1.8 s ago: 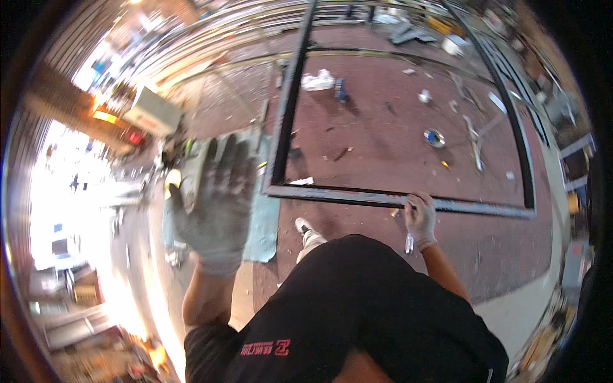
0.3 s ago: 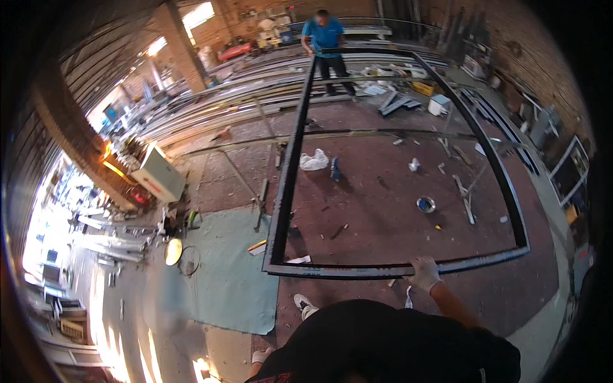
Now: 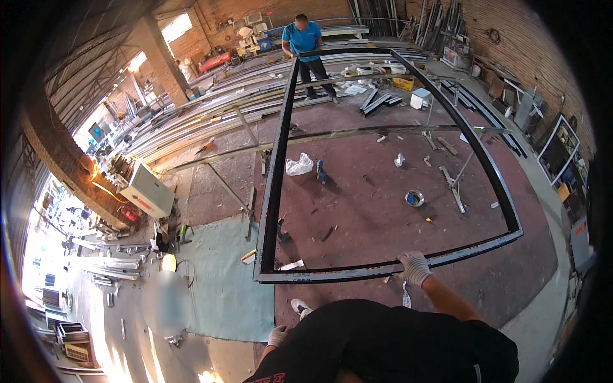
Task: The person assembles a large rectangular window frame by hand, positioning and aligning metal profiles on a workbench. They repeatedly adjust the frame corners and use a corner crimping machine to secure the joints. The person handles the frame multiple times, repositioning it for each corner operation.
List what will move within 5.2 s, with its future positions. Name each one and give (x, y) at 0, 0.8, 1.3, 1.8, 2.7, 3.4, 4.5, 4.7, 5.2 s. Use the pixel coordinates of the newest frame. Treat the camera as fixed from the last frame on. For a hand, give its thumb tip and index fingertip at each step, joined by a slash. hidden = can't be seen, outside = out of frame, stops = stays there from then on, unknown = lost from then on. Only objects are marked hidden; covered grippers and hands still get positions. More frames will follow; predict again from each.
large black rectangular metal window frame: (378, 161) (368, 191) (363, 196) (354, 201) (371, 161) (400, 171) (397, 162) stops
left hand: (291, 327)/(288, 329) (285, 342)/(283, 345) (271, 325)/(267, 327) (257, 257)/(249, 247) (276, 244)/(270, 238) (315, 284)/(307, 269) (326, 286)/(322, 272) stops
right hand: (395, 277)/(399, 258) (399, 273)/(404, 254) (400, 272)/(405, 254) (390, 277)/(395, 260) (384, 284)/(389, 268) (427, 274)/(432, 256) (422, 271)/(426, 257) stops

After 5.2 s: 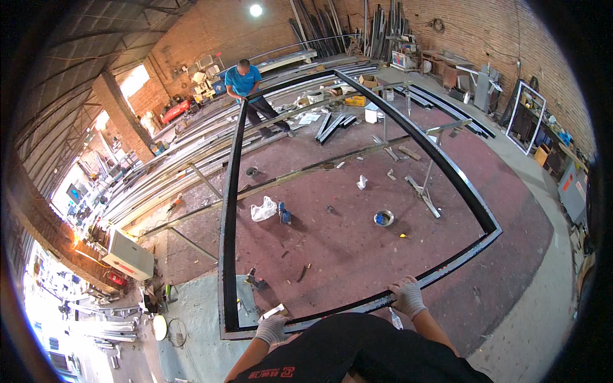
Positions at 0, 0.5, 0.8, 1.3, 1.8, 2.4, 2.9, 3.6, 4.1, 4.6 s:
large black rectangular metal window frame: (340, 196) (342, 198) (344, 205) (346, 209) stops

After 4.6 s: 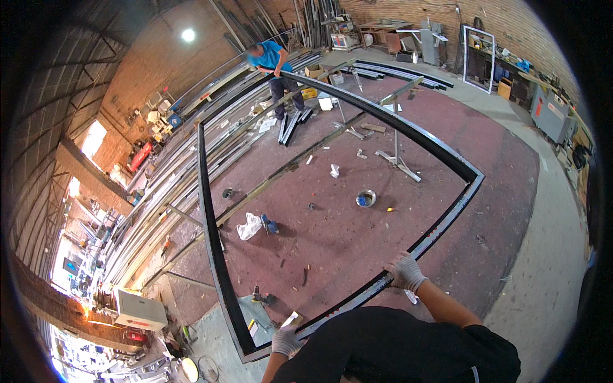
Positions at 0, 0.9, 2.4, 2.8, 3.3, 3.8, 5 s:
large black rectangular metal window frame: (321, 205) (320, 204) (318, 200) (318, 200) (318, 201) (319, 199) (284, 204)
right hand: (387, 287)/(386, 269) (388, 285)/(386, 267) (388, 286)/(386, 267) (388, 283)/(387, 267) (388, 282)/(387, 267) (392, 283)/(388, 267) (393, 269)/(391, 265)

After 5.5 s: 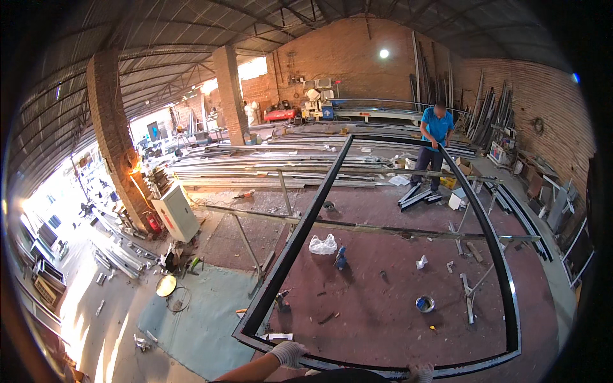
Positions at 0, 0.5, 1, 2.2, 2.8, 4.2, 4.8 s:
large black rectangular metal window frame: (395, 254) (394, 253) (393, 254) (400, 266) (401, 267) (402, 274) (415, 268)
left hand: (304, 368)/(306, 356) (305, 369)/(305, 356) (303, 369)/(304, 355) (300, 367)/(302, 354) (300, 368)/(302, 355) (298, 366)/(312, 370) (299, 325)/(319, 329)
right hand: (407, 373)/(407, 368) (406, 374)/(408, 369) (393, 381)/(407, 370) (394, 381)/(407, 368) (394, 381)/(406, 369) outside/(419, 371) outside/(437, 371)

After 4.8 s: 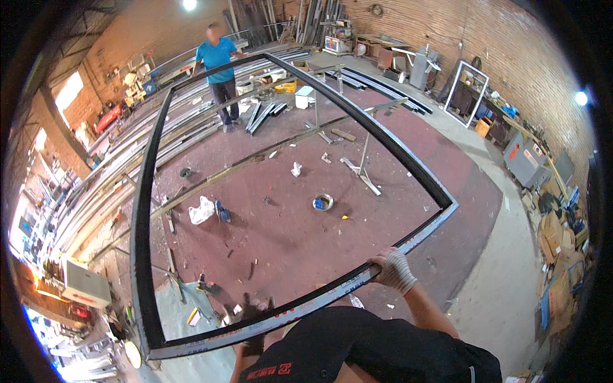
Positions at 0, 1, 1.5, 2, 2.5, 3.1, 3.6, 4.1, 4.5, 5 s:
large black rectangular metal window frame: (278, 187) (452, 25) (484, 48) (463, 39) (525, 126) (540, 122) (548, 132) (549, 137) (546, 146) (542, 154)
left hand: (224, 304)/(242, 293) (451, 3)/outside (474, 52)/(462, 38) (490, 60)/(484, 49) (514, 73)/(513, 66) (516, 101)/(513, 98) (527, 112)/(522, 108) (532, 119)/(527, 115) (531, 126)/(527, 123) (530, 131)/(527, 128)
right hand: (368, 281)/(371, 263) (519, 62)/(522, 53) unknown

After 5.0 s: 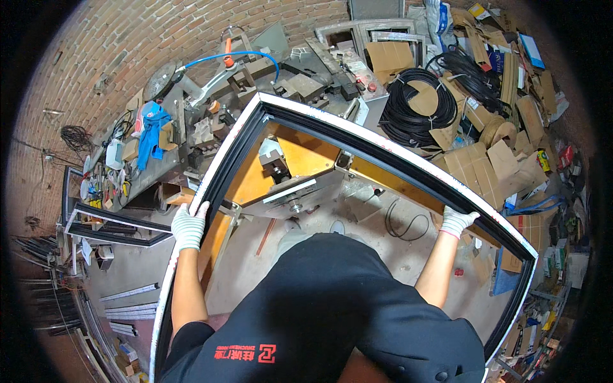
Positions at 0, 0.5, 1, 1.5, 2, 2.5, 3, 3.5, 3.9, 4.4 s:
large black rectangular metal window frame: (321, 239) (318, 238) (316, 236) (313, 236) (312, 236) (369, 255) (378, 252) (294, 254) (272, 292) (281, 236)
left hand: (206, 205)/(191, 207) (212, 222)/(198, 234) (213, 226)/(199, 236) (226, 222)/(210, 230) (223, 216)/(209, 224) (217, 215)/(198, 214) (219, 238)/(192, 212) (219, 272)/(189, 255) (213, 278)/(184, 265) (233, 224)/(204, 209)
right hand: (481, 217)/(471, 189) (471, 212)/(457, 190) (449, 200)/(448, 203) (414, 194)/(429, 185) (404, 187)/(419, 179) (412, 193)/(423, 172) (422, 198)/(430, 184) (436, 198)/(439, 177) (418, 188)/(416, 162) (348, 166)/(344, 136)

